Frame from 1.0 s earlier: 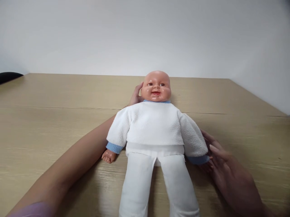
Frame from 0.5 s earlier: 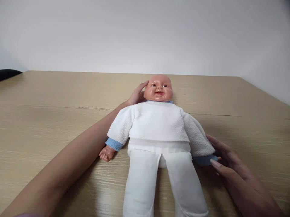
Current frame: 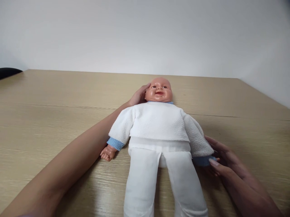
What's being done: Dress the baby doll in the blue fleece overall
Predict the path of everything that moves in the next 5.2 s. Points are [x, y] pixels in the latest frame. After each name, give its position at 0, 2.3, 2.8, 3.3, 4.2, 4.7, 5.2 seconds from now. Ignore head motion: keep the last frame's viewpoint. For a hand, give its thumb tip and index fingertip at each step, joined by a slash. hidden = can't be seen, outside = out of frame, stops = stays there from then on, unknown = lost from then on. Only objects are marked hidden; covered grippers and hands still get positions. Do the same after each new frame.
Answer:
baby doll: [159, 134] [159, 141] stops
left hand: [151, 83]/[163, 89] [103, 117]/[107, 111] unknown
right hand: [211, 158]/[206, 141] outside outside outside unknown

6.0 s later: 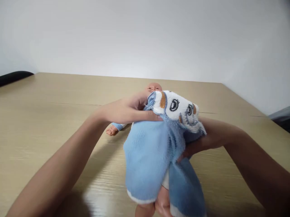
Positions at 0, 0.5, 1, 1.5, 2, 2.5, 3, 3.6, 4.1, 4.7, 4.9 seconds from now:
blue fleece overall: [165, 148] [166, 155] [172, 153] [175, 155] [173, 187] [162, 170] [157, 169] [149, 188] [149, 190] [148, 170] [150, 165]
left hand: [162, 128]/[164, 116] [159, 127]/[159, 119] [141, 144]/[151, 131] [142, 180]/[146, 164] [164, 199]/[161, 180] [147, 161]/[144, 171] [141, 170]/[136, 172] [134, 194]/[141, 181] [135, 198]/[140, 180] [128, 167]/[128, 157] [126, 156]/[129, 153]
right hand: [183, 163]/[171, 143] [189, 184]/[174, 167] [190, 175]/[171, 158] unknown

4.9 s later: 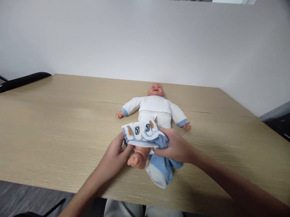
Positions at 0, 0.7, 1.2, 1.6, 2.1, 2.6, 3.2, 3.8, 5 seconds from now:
blue fleece overall: [153, 148] [164, 149] [169, 151] [167, 151] [165, 150] [168, 151] [169, 143] [166, 138] [169, 161]
left hand: [135, 138]/[136, 138] [142, 133]/[142, 124] [174, 137]/[168, 134] [166, 144]/[169, 137] [165, 149]/[171, 148] [167, 146]/[170, 148] [157, 155]/[173, 149] [166, 147]/[179, 139] [161, 159]/[169, 143]
right hand: [154, 149]/[152, 142] [177, 147]/[175, 139] [185, 145]/[176, 137] [181, 146]/[178, 149] [179, 151]/[172, 147] [182, 158]/[176, 157] [194, 151]/[170, 149] [180, 137]/[174, 135] [175, 172]/[175, 165]

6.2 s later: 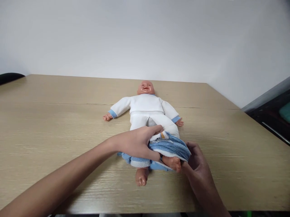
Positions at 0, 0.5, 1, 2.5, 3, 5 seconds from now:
blue fleece overall: [161, 151] [161, 146] [151, 144] [147, 138] [146, 133] [148, 137]
left hand: [161, 159]/[163, 143] [156, 156]/[156, 146] [139, 144]/[142, 135] [132, 112]/[130, 117] [134, 109]/[135, 113] [129, 120]/[128, 124]
right hand: [176, 155]/[180, 146] [177, 156]/[172, 146] [167, 121]/[167, 124] [165, 117]/[165, 120] [160, 111]/[157, 111] [169, 120]/[167, 126]

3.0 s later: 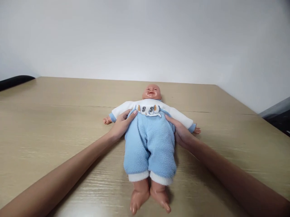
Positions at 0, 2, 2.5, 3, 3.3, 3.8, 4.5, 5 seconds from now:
baby doll: [150, 118] [150, 121] [152, 124] stops
blue fleece overall: [150, 140] [152, 144] [154, 148] stops
left hand: [137, 113]/[138, 117] [131, 125]/[130, 128] [128, 123]/[134, 119] [132, 115]/[133, 118] [134, 121]/[132, 127] [134, 117]/[137, 115] [131, 115]/[131, 119] [130, 115]/[129, 114]
right hand: [165, 115]/[162, 116] [175, 126]/[173, 133] [175, 126]/[175, 128] [172, 118]/[172, 122] [170, 128]/[170, 133] [174, 119]/[167, 117] [179, 114]/[180, 120] [145, 97]/[147, 97]

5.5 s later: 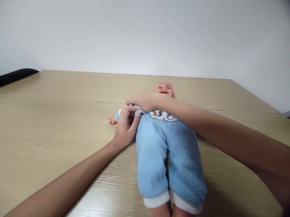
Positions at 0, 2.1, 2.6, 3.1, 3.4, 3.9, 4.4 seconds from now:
blue fleece overall: [167, 151] [164, 149] [164, 147] [165, 148] [164, 148] [162, 146] [164, 149]
right hand: [138, 110]/[131, 110] [153, 101]/[154, 102] [156, 99]/[157, 101] [157, 98]/[159, 101] [175, 103]/[175, 105] [205, 136]/[209, 122] [187, 113]/[190, 103]

